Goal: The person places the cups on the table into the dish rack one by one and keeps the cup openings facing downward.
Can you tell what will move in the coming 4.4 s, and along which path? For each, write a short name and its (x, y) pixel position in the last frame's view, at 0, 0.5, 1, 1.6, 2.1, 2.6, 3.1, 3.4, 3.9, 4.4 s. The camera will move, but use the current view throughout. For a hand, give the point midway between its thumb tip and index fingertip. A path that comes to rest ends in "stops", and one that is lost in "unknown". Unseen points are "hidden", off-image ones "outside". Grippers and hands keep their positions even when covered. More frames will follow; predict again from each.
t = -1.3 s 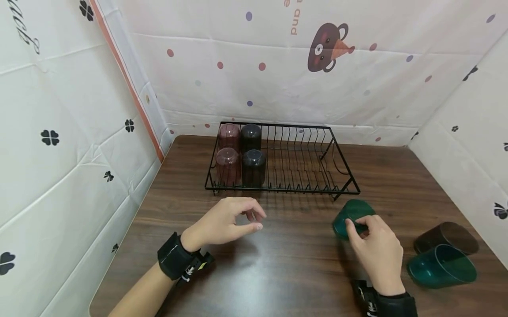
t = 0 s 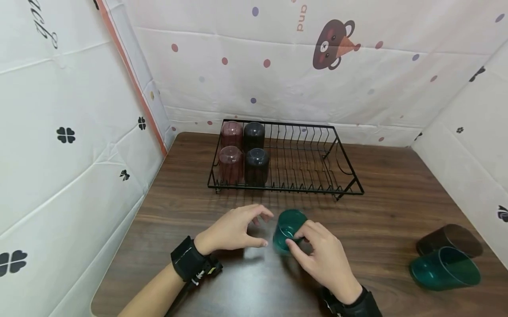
teal translucent cup: (290, 231) (271, 230) (270, 231) (276, 231) (276, 230) (271, 225) (270, 224) (271, 225) (277, 227) (278, 226)
left hand: (272, 232) (274, 238) (277, 241) (277, 241) (272, 237) (268, 224) (267, 219) (274, 220) (284, 224) (283, 224)
right hand: (294, 246) (272, 247) (277, 233) (281, 228) (284, 229) (287, 229) (276, 234) stops

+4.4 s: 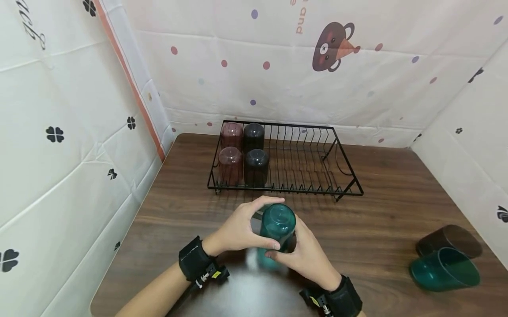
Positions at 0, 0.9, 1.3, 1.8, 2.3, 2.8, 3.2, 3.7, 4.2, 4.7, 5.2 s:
teal translucent cup: (278, 226) (282, 216) (283, 209) (285, 176) (284, 161) (285, 152) (285, 147) (284, 141) (280, 140) (280, 142) (278, 145)
left hand: (282, 224) (286, 211) (288, 203) (290, 165) (290, 150) (290, 143) (291, 137) (291, 131) (287, 131) (283, 136) (282, 139)
right hand: (273, 233) (285, 234) (294, 234) (340, 249) (397, 259) (456, 271) (457, 273) (453, 274) (448, 272) stops

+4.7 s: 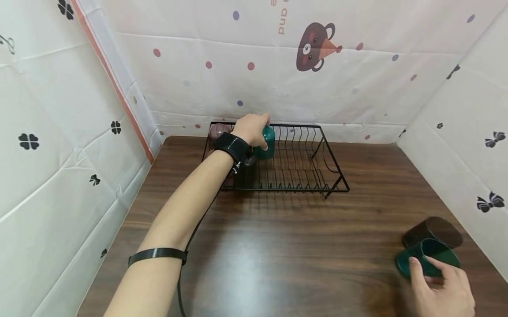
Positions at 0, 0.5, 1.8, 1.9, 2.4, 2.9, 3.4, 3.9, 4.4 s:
teal translucent cup: (427, 260) (427, 260) (419, 256) (415, 256) (397, 250) (365, 243) (344, 239) (321, 238) (306, 237)
left hand: (270, 136) (269, 139) (265, 136) (264, 140) (266, 156) (263, 193) (255, 221) (262, 234) (268, 235)
right hand: (432, 264) (432, 265) (432, 263) (429, 262) (405, 256) (370, 254) (347, 251) (324, 252) (309, 253)

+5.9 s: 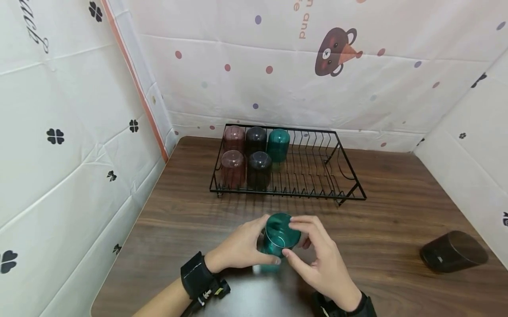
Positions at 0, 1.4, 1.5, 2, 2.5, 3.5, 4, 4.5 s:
left hand: (284, 243) (280, 237) (279, 237) (277, 234) (275, 230) (272, 225) (273, 226) (276, 229)
right hand: (288, 240) (294, 231) (295, 231) (296, 232) (296, 232) (292, 234) (286, 240) (278, 246)

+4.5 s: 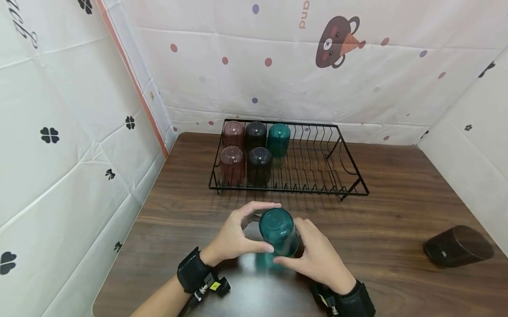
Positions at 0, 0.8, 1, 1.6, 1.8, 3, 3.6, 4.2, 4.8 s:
teal translucent cup: (279, 232) (280, 231) (278, 228) (278, 210) (281, 204) (286, 163) (288, 159) (288, 163) (285, 166)
left hand: (276, 228) (279, 226) (277, 223) (278, 205) (280, 198) (289, 157) (295, 152) (298, 158) (292, 161)
right hand: (279, 245) (278, 242) (285, 241) (348, 231) (377, 231) (465, 247) (467, 248) (474, 252) (471, 257)

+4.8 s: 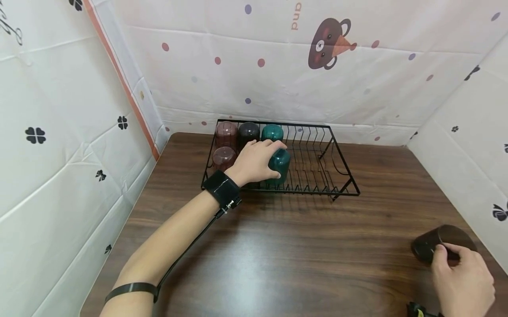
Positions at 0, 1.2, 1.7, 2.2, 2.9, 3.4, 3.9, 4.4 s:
dark brown translucent cup: (442, 245) (444, 245) (436, 242) (402, 237) (361, 228) (326, 227) (297, 229) (275, 232)
left hand: (285, 162) (288, 170) (289, 188) (289, 200) (284, 211) (284, 222) (282, 225) (279, 234)
right hand: (457, 254) (459, 251) (449, 248) (408, 240) (362, 234) (328, 239) (299, 243) (280, 247)

